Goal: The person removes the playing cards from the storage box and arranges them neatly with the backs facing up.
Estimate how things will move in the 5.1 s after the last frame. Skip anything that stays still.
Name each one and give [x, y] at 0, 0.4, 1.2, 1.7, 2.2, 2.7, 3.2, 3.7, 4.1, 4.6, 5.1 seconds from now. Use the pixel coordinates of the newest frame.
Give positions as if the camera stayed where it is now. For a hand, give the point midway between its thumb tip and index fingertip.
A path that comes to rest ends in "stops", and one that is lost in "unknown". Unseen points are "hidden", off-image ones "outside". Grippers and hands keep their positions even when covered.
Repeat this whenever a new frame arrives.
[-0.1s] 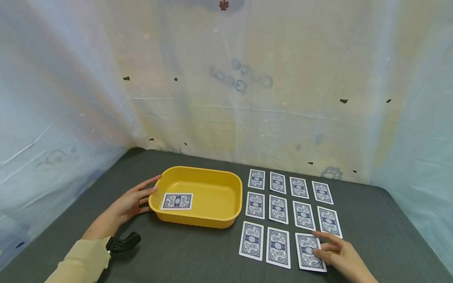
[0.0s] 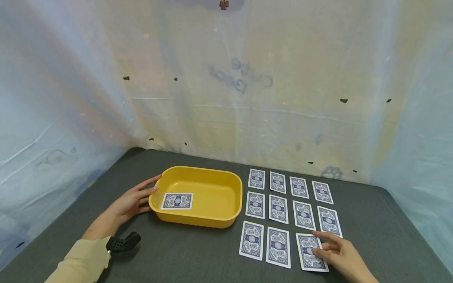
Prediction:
right hand: [311, 243] [307, 243] [304, 244] [288, 226] [260, 205] [240, 195] [212, 187] [188, 185] [180, 189] [174, 198] [178, 203]

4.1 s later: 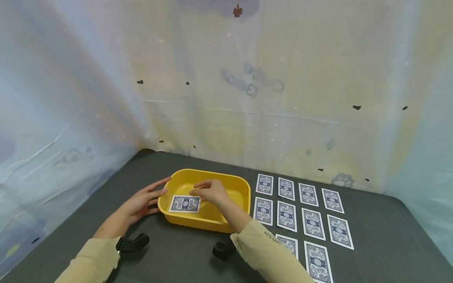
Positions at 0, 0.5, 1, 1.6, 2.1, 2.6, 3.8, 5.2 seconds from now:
blue-backed playing card: [185, 204] [185, 204] [185, 204] [185, 206] [193, 206] [202, 203] [232, 200] [263, 210]
right hand: [189, 191] [182, 200] [186, 205] [189, 209] [193, 203] [200, 200] [232, 196] [263, 205]

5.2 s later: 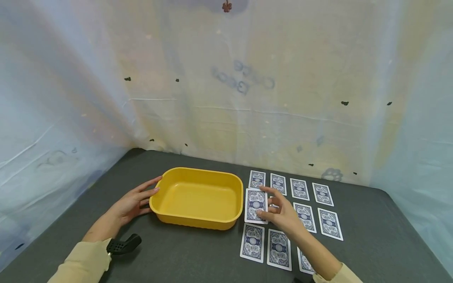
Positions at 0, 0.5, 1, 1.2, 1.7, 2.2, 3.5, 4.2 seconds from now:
blue-backed playing card: [256, 206] [270, 213] [281, 216] [288, 220] [303, 231] [319, 243] [337, 260] [337, 260]
right hand: [256, 201] [269, 208] [281, 211] [287, 213] [302, 224] [317, 236] [334, 251] [332, 258]

